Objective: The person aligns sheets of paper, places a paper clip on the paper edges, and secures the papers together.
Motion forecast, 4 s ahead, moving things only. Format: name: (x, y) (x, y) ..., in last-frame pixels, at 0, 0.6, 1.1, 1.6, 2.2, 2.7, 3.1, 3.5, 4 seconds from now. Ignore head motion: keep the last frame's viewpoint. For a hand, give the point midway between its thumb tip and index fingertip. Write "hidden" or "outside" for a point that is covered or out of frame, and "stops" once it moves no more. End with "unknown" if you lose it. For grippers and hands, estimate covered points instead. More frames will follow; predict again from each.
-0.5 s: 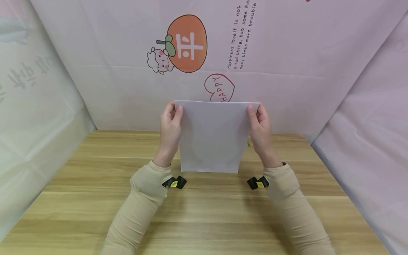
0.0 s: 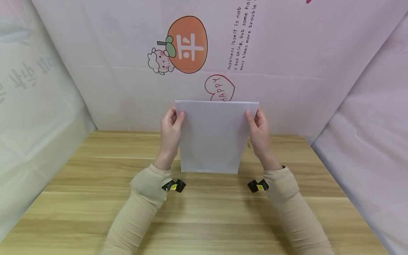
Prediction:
left hand: (188, 111) (189, 118) (190, 120) (190, 119) (192, 124) (192, 128) (192, 132) stops
right hand: (250, 109) (246, 116) (246, 117) (247, 116) (245, 121) (243, 126) (243, 129) (244, 128) (243, 131)

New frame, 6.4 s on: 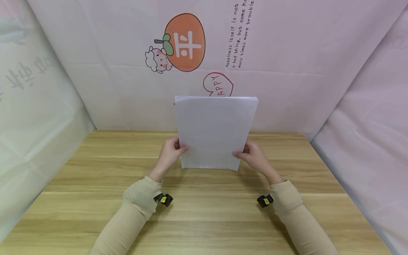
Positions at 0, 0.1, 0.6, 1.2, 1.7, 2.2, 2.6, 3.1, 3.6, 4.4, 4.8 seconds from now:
left hand: (192, 143) (192, 144) (192, 143) (192, 140) (191, 133) (191, 129) (191, 129) (192, 123) (191, 113) (190, 111) (186, 106)
right hand: (238, 148) (238, 149) (238, 150) (236, 146) (237, 137) (239, 131) (239, 130) (242, 122) (246, 111) stops

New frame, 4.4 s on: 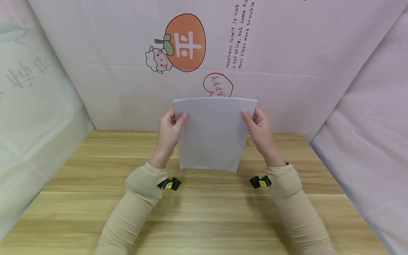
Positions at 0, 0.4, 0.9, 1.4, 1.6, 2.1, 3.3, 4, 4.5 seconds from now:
left hand: (190, 111) (186, 106) stops
right hand: (246, 108) (246, 109) (247, 108) (249, 113) (251, 119) (252, 128) (251, 138) (252, 140) (251, 143)

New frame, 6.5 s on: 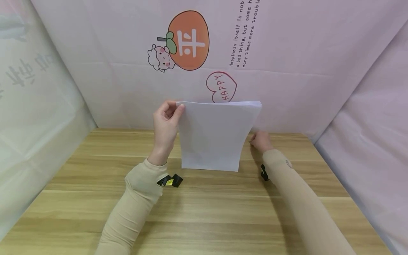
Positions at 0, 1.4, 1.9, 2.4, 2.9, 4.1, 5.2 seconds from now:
small green paper clip: (251, 144) (252, 145) (253, 145) (256, 146) (258, 144) (263, 133) (263, 124)
right hand: (255, 143) (257, 146) (257, 144) (260, 143) (262, 140) (267, 129) (269, 119)

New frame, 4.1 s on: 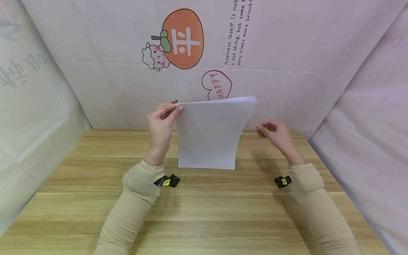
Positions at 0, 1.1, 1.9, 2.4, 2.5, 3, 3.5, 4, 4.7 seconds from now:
small green paper clip: (258, 131) (258, 121) (253, 116) (248, 113) (247, 112) (238, 108) (224, 105) (214, 104) (207, 102)
right hand: (262, 127) (264, 117) (259, 111) (253, 107) (252, 106) (242, 102) (230, 100) (220, 98) (212, 97)

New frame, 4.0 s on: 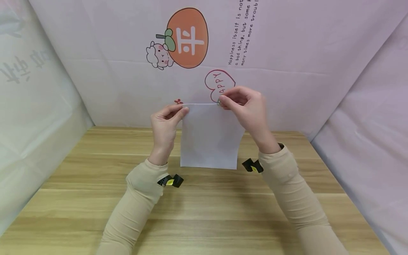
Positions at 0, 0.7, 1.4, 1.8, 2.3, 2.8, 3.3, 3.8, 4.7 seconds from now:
small green paper clip: (219, 103) (211, 101) (207, 101) (204, 101) (202, 101) stops
right hand: (224, 98) (216, 96) (212, 96) (209, 97) (207, 97) stops

